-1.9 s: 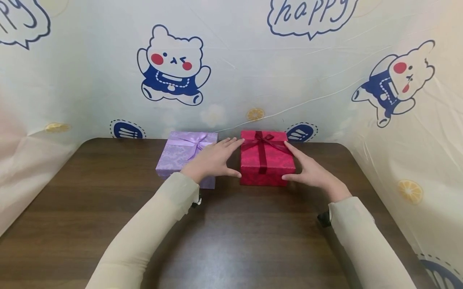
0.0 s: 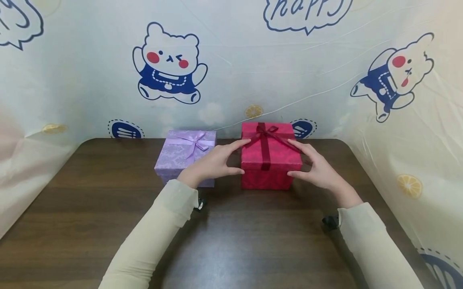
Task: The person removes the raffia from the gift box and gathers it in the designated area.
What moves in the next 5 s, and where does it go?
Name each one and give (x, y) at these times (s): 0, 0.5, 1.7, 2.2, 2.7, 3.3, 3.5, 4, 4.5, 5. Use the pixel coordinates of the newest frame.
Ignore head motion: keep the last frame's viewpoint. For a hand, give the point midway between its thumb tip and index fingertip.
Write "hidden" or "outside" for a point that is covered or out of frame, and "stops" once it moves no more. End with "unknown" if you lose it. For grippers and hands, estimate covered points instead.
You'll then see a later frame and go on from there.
red gift box lid with ribbon: (270, 144) (271, 144) (276, 146) (276, 150) (273, 169) (270, 192) (270, 198) (268, 207) (268, 208) (269, 212)
left hand: (241, 157) (238, 155) (237, 149) (234, 153) (233, 169) (233, 182) (234, 184) (234, 190) stops
right hand: (283, 156) (285, 155) (294, 149) (300, 153) (299, 166) (293, 182) (291, 188) (287, 196) stops

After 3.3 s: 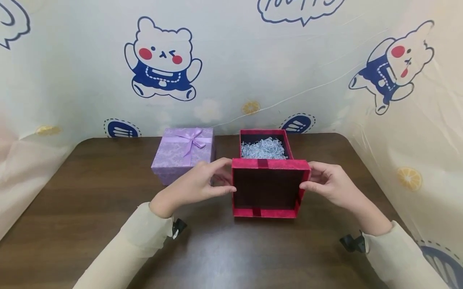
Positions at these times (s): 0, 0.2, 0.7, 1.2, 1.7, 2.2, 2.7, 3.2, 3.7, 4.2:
red gift box lid with ribbon: (268, 188) (268, 194) (266, 203) (267, 204) (268, 209) (269, 212) stops
left hand: (231, 180) (231, 181) (232, 187) (234, 186) (236, 188) (236, 190) (234, 193) (225, 171) (230, 150) (238, 150)
right hand: (291, 178) (289, 184) (286, 192) (286, 190) (286, 190) (285, 191) (288, 189) (300, 168) (304, 146) (289, 142)

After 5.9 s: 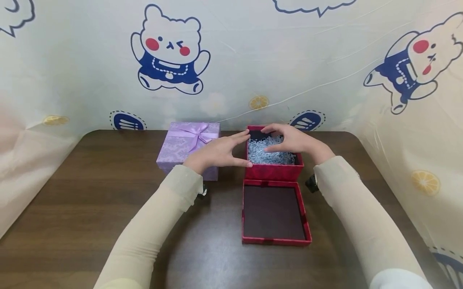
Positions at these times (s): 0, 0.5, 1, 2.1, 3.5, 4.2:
right hand: (257, 140) (252, 145) (249, 150) (246, 154) (252, 159) (258, 153)

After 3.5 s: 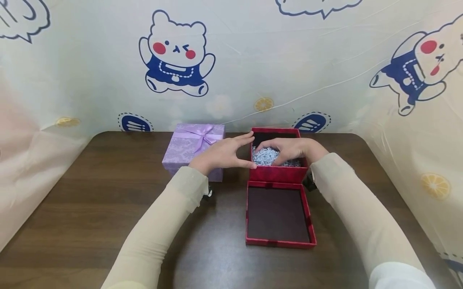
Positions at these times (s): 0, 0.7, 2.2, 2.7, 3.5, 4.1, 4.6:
clump of light blue raffia: (271, 157) (275, 154) (279, 144) (284, 139) (300, 128) (323, 122) (338, 131)
right hand: (256, 160) (262, 155) (275, 137) (282, 130) (299, 116) (323, 110) (338, 118)

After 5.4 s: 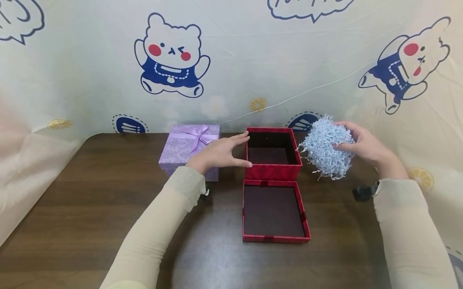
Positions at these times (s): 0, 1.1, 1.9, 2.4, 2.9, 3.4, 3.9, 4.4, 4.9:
clump of light blue raffia: (329, 147) (322, 159) stops
right hand: (326, 137) (319, 148) (320, 149) (320, 142) (295, 135) (254, 130) (226, 138) (211, 148) (207, 154)

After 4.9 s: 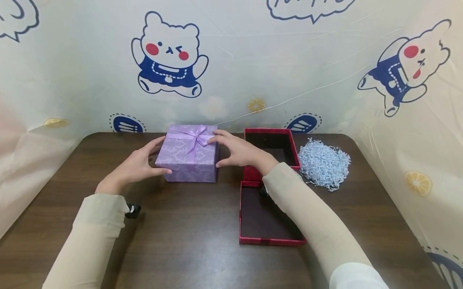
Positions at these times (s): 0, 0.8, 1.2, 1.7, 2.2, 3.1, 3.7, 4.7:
purple gift box lid with ribbon: (187, 147) (187, 147) (187, 145) (186, 140) (184, 136) (182, 130) (187, 133) (193, 130)
left hand: (162, 153) (163, 153) (163, 151) (162, 149) (159, 143) (154, 136) (158, 132) (154, 124)
right hand: (205, 155) (203, 157) (202, 155) (202, 154) (201, 150) (209, 139) (218, 137) (228, 133)

